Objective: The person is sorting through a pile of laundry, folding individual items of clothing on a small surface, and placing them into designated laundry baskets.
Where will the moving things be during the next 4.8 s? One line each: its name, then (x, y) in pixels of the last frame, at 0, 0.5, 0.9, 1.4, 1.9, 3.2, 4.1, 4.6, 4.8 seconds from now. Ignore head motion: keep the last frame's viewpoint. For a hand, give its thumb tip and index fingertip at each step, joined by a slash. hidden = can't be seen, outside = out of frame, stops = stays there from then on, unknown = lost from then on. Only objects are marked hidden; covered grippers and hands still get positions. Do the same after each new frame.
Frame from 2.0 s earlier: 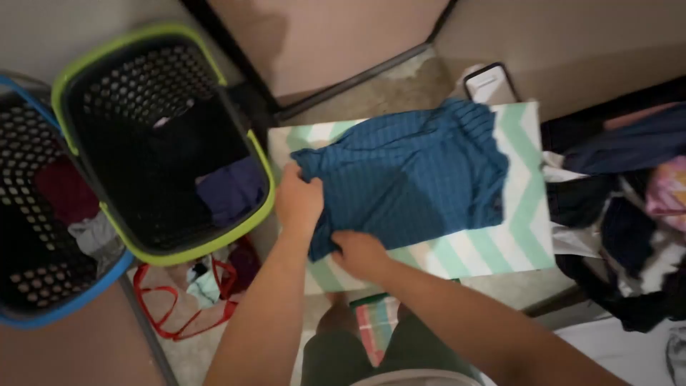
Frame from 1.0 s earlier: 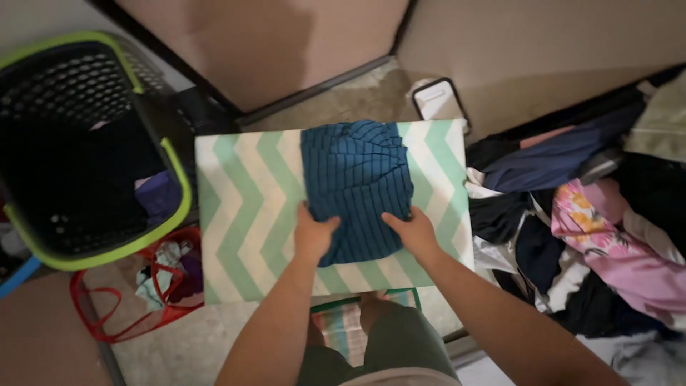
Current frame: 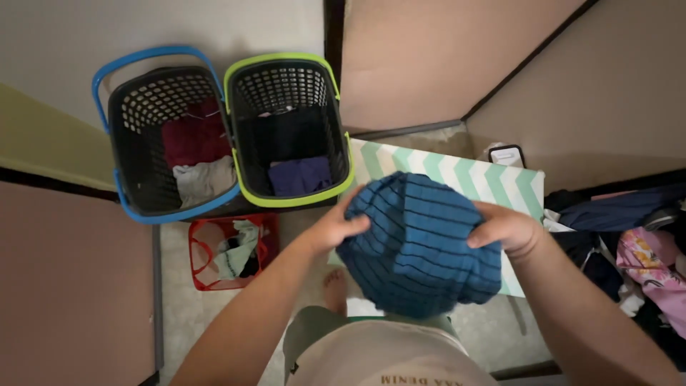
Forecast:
blue striped shirt: (420, 244) (400, 194) (292, 104) (259, 110) (254, 111) hidden hidden hidden hidden
left hand: (378, 222)/(364, 187) (362, 182)/(347, 186) (281, 115)/(272, 119) (278, 139)/(269, 145) (274, 157)/(268, 156) (567, 274)/(571, 270) outside outside outside
right hand: (455, 260)/(422, 221) (465, 182)/(430, 182) (348, 115)/(348, 118) (292, 123)/(310, 130) (297, 148)/(316, 145) (605, 325)/(619, 310) outside outside outside

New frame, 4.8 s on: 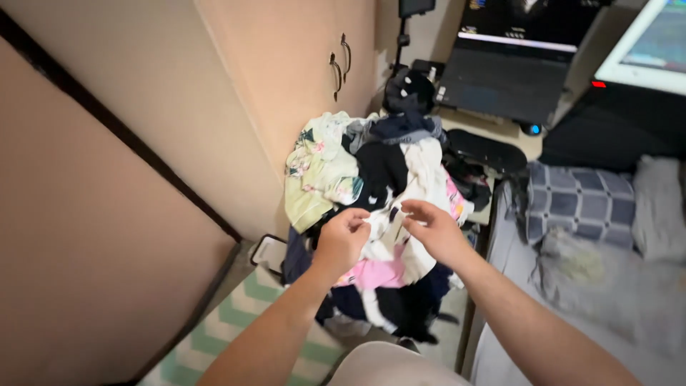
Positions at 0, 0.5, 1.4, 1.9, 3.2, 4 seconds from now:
navy underwear with gray waistband: (403, 129) (403, 129) (375, 142) (359, 215) outside outside
left hand: (367, 230)/(370, 219) (397, 147)/(397, 130) (346, 126)/(344, 118) (334, 202)/(334, 196) outside outside
right hand: (405, 222)/(404, 203) (426, 186)/(419, 169) (438, 169)/(432, 154) (384, 135)/(381, 127) (317, 365)/(301, 352) outside

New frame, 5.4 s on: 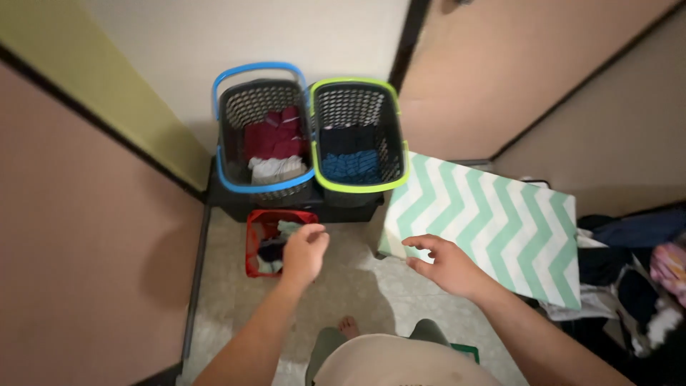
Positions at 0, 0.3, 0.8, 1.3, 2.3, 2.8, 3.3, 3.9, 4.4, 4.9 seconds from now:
cream white T-shirt: outside outside outside outside outside outside outside outside outside (629, 245)
left hand: (326, 234)/(323, 229) (430, 231)/(427, 225) (670, 327)/(664, 321) outside outside outside outside outside outside (644, 173)/(621, 140)
right hand: (410, 264)/(405, 245) (501, 273)/(499, 255) outside outside outside outside outside outside outside outside

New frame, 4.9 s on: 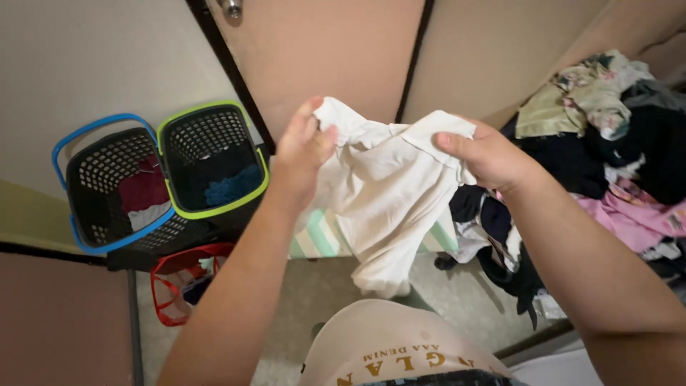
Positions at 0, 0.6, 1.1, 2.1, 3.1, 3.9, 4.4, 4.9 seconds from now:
cream white T-shirt: (388, 188) (383, 136) (324, 128) (332, 133) (363, 152) (355, 199) (356, 201) (360, 193)
left hand: (330, 129)/(317, 105) (368, 101)/(368, 76) (255, 58)/(252, 60) (252, 55)/(240, 54) (274, 116)/(266, 113) (270, 243)/(271, 244) (278, 225)/(283, 228) (291, 209)/(278, 199)
right hand: (427, 141)/(419, 132) (391, 121)/(387, 108) (421, 109)/(421, 103) (448, 111)/(446, 101) (462, 105)/(465, 106) (440, 228)/(436, 229) (445, 238)/(450, 242) (430, 223)/(448, 228)

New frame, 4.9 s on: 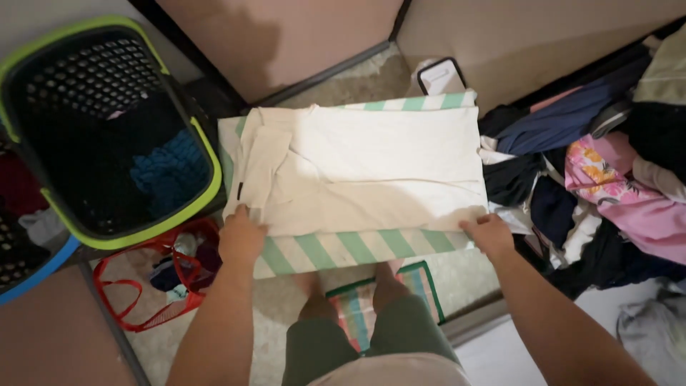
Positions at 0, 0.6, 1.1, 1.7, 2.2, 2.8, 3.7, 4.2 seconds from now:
cream white T-shirt: (359, 172) (355, 193) (366, 193) (362, 187) (349, 181) (346, 187) (371, 186) (340, 186)
left hand: (264, 225)/(242, 206) (233, 263)/(232, 275) (280, 133)/(278, 133) (261, 97)/(259, 97) (246, 188)/(244, 191) (383, 175)/(384, 178) (483, 155)/(488, 146) (385, 210)/(385, 207)
right hand: (461, 224)/(480, 224) (470, 249)/(483, 240) (460, 151)/(466, 136) (458, 133)/(460, 127) (460, 167)/(464, 159) (449, 209)/(474, 205) (459, 231)/(477, 214) (407, 204)/(411, 195)

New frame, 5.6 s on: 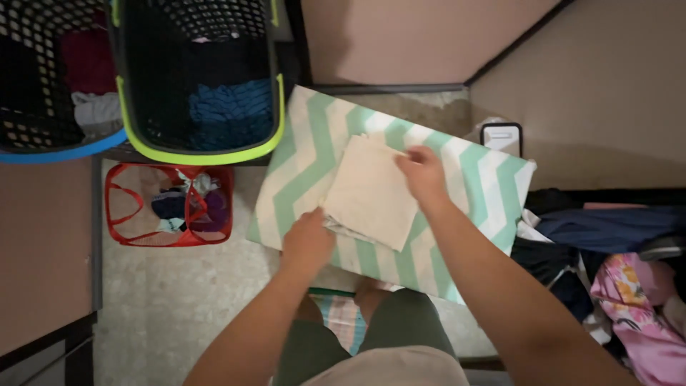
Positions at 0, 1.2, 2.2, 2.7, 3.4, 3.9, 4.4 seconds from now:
cream white T-shirt: (372, 193) (288, 204) (280, 184) (285, 220) (210, 171) (111, 144) (133, 163)
left hand: (327, 233)/(322, 215) (304, 187)/(312, 208) (179, 190)/(216, 197) (223, 185)/(262, 226) (148, 171)/(143, 127) (44, 130)/(73, 105) (71, 154)/(99, 124)
right hand: (394, 159)/(405, 151) (314, 258)/(301, 234) (304, 199)/(311, 188) (303, 226)/(298, 213) (258, 142)/(269, 161) (151, 124)/(184, 147) (159, 154)/(200, 158)

